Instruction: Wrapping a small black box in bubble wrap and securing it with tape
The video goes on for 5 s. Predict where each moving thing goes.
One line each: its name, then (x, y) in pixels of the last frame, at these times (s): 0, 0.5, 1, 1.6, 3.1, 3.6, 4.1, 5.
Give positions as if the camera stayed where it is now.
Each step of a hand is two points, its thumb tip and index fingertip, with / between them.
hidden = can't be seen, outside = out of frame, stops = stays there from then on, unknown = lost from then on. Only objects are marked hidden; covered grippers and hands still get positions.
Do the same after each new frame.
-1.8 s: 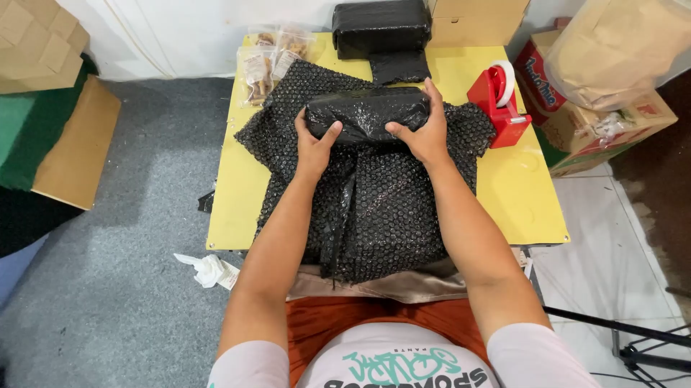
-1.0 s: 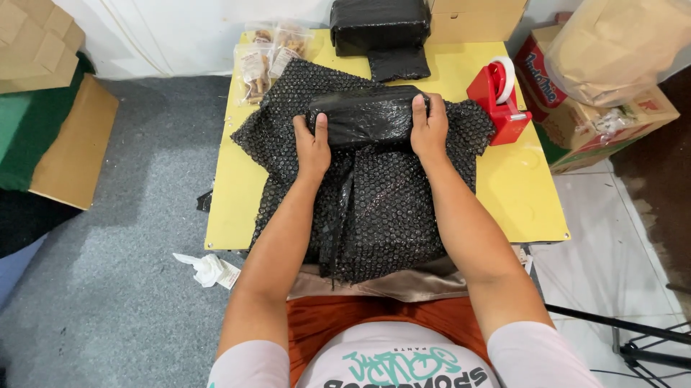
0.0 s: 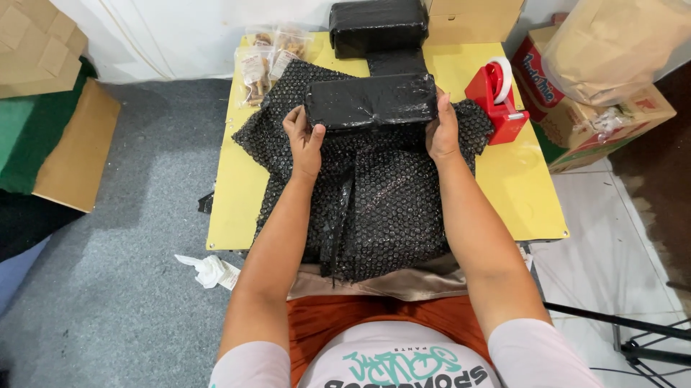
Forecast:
black wrapped box: (371, 103) (364, 115) (370, 109) (370, 121) (367, 116) (385, 97) (429, 50) (378, 17)
small black bubble wrap piece: (387, 208) (387, 208) (387, 208) (387, 208) (387, 208) (387, 213) (391, 201) (384, 188)
large black bubble wrap sheet: (292, 125) (292, 125) (292, 125) (292, 125) (292, 125) (292, 125) (319, 117) (320, 122)
left hand: (321, 125)/(308, 101) (308, 117)/(314, 134) (301, 123)/(310, 102) (324, 130)/(310, 102) (324, 117)/(305, 105) (406, 213)/(397, 172) (399, 182)/(389, 143) (345, 30)/(327, 23)
right hand: (446, 94)/(425, 77) (427, 93)/(424, 93) (473, 91)/(424, 76) (425, 92)/(422, 78) (402, 108)/(417, 90) (425, 92)/(441, 86) (481, 58)/(502, 53) (415, 12)/(437, 1)

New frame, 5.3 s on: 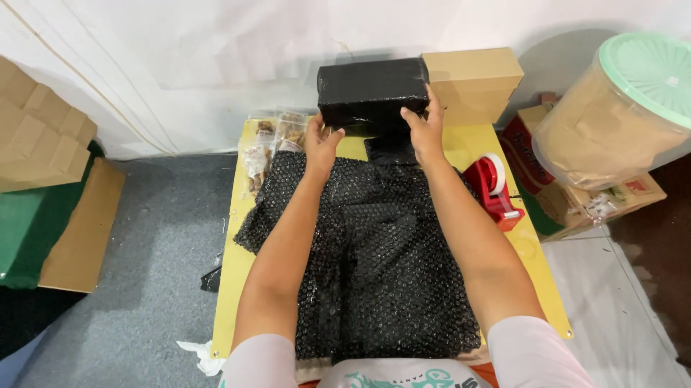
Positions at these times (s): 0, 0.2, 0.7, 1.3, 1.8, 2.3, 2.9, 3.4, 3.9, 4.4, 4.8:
small black bubble wrap piece: (380, 280) (380, 280) (380, 280) (380, 280) (380, 280) (380, 280) (380, 280) (380, 280) (389, 277) (382, 245) (381, 241)
left hand: (343, 127)/(327, 110) (347, 118)/(323, 99) (339, 107)/(319, 104) (342, 111)/(310, 104) (350, 124)/(316, 115) (360, 132)/(336, 119) (352, 216)/(333, 192) (347, 209)/(334, 189) (348, 210)/(333, 190) (336, 199)/(331, 191) (356, 231)/(353, 198)
right hand: (402, 110)/(427, 85) (389, 115)/(427, 82) (399, 112)/(425, 89) (414, 110)/(439, 96) (404, 122)/(435, 104) (399, 138)/(424, 118) (363, 235)/(372, 206) (391, 216)/(394, 197) (380, 250)/(385, 234) (376, 192)/(376, 184) (354, 235)/(358, 207)

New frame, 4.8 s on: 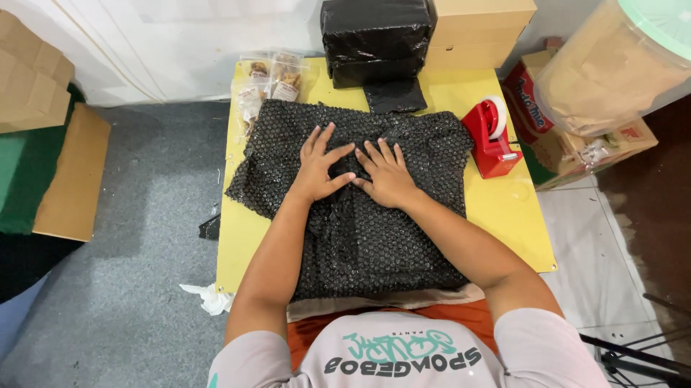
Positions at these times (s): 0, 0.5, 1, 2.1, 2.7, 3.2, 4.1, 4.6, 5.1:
small black bubble wrap piece: (380, 189) (376, 185) (370, 180) (372, 176) (372, 170) (377, 162) stops
large black bubble wrap sheet: (300, 161) (300, 161) (300, 161) (300, 161) (300, 161) (300, 161) (300, 161) (291, 161) (295, 176)
left hand: (355, 178)/(352, 145) (345, 158)/(338, 138) (310, 146)/(307, 135) (320, 146)/(331, 138) (334, 154)/(319, 134) (340, 155)/(328, 128) (344, 170)/(345, 161) (311, 151)/(295, 134) (314, 146)/(300, 147)
right hand: (353, 181)/(357, 155) (355, 218)/(357, 182) (354, 214)/(361, 180) (344, 185)/(342, 169) (381, 137)/(394, 118) (408, 130)/(423, 113) (349, 193)/(354, 165) (342, 187)/(351, 160) (322, 171)/(331, 155)

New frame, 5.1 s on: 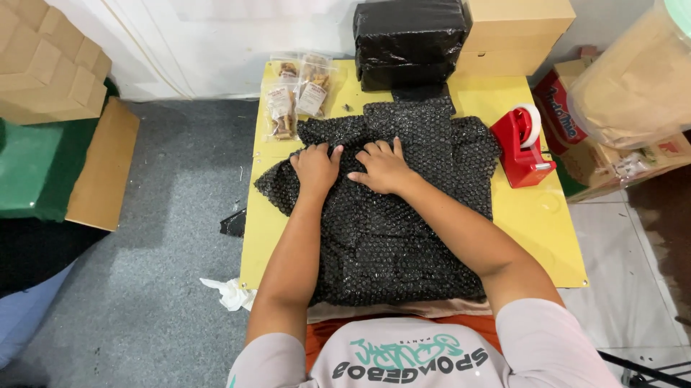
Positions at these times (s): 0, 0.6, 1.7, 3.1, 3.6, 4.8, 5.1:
clear labeled snack pouch: (280, 110) (280, 110) (280, 110) (334, 65) (380, 137) (420, 160) (432, 162)
left hand: (341, 149)/(327, 149) (336, 149)/(315, 126) (322, 149)/(295, 131) (331, 146)/(314, 138) (347, 135)/(349, 118) (399, 144)/(393, 146) (403, 150)/(404, 156)
right hand: (350, 174)/(358, 158) (338, 116)/(340, 106) (316, 126)/(321, 122) (345, 90)/(350, 77) (404, 162)/(408, 144) (440, 161)/(438, 149) (454, 161)/(460, 139)

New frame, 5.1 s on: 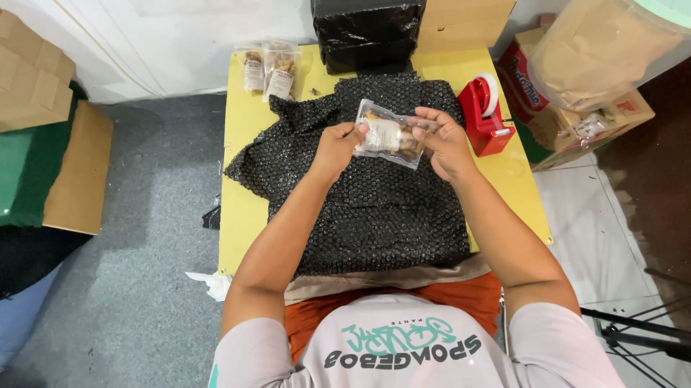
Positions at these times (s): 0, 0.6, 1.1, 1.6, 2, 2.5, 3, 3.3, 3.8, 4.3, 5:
clear labeled snack pouch: (389, 135) (391, 171) (390, 179) (385, 181) (385, 182) (385, 182) (385, 182) (385, 181) (384, 179) (383, 178) (382, 173)
left hand: (366, 127)/(368, 133) (362, 169)/(361, 165) (362, 179)/(354, 164) (355, 178)/(351, 167) (354, 181)/(350, 167) (354, 181)/(349, 168) (356, 182)/(360, 168) (351, 195)/(367, 185) (351, 198)/(366, 181) (355, 185)/(365, 180) (353, 175)/(363, 173)
right hand: (412, 132)/(418, 111) (405, 166)/(411, 149) (402, 173)/(407, 157) (394, 180)/(400, 164) (420, 160)/(418, 147) (397, 198)/(388, 187) (395, 205)/(388, 191) (395, 198)/(390, 190) (394, 191)/(397, 187) (395, 185)/(397, 183) (399, 186)/(390, 176)

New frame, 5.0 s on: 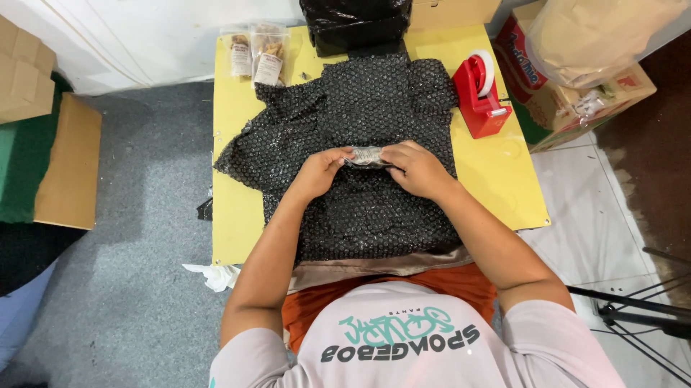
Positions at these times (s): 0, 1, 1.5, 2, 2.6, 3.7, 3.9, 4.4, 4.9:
clear labeled snack pouch: (374, 156) (372, 147) (371, 139) (377, 140) stops
left hand: (344, 159)/(355, 157) (355, 160)/(356, 140) (344, 142)/(345, 140) (343, 140)/(345, 138) (343, 142)/(340, 145) (340, 143)/(342, 144) (342, 142)/(342, 141) (343, 149)/(343, 148) (352, 152)/(349, 140)
right hand: (392, 169)/(382, 159) (388, 151)/(382, 147) (390, 145)/(384, 140) (401, 153)/(397, 136) (400, 153)/(396, 137) (401, 148)/(397, 138) (401, 146)/(396, 136) stops

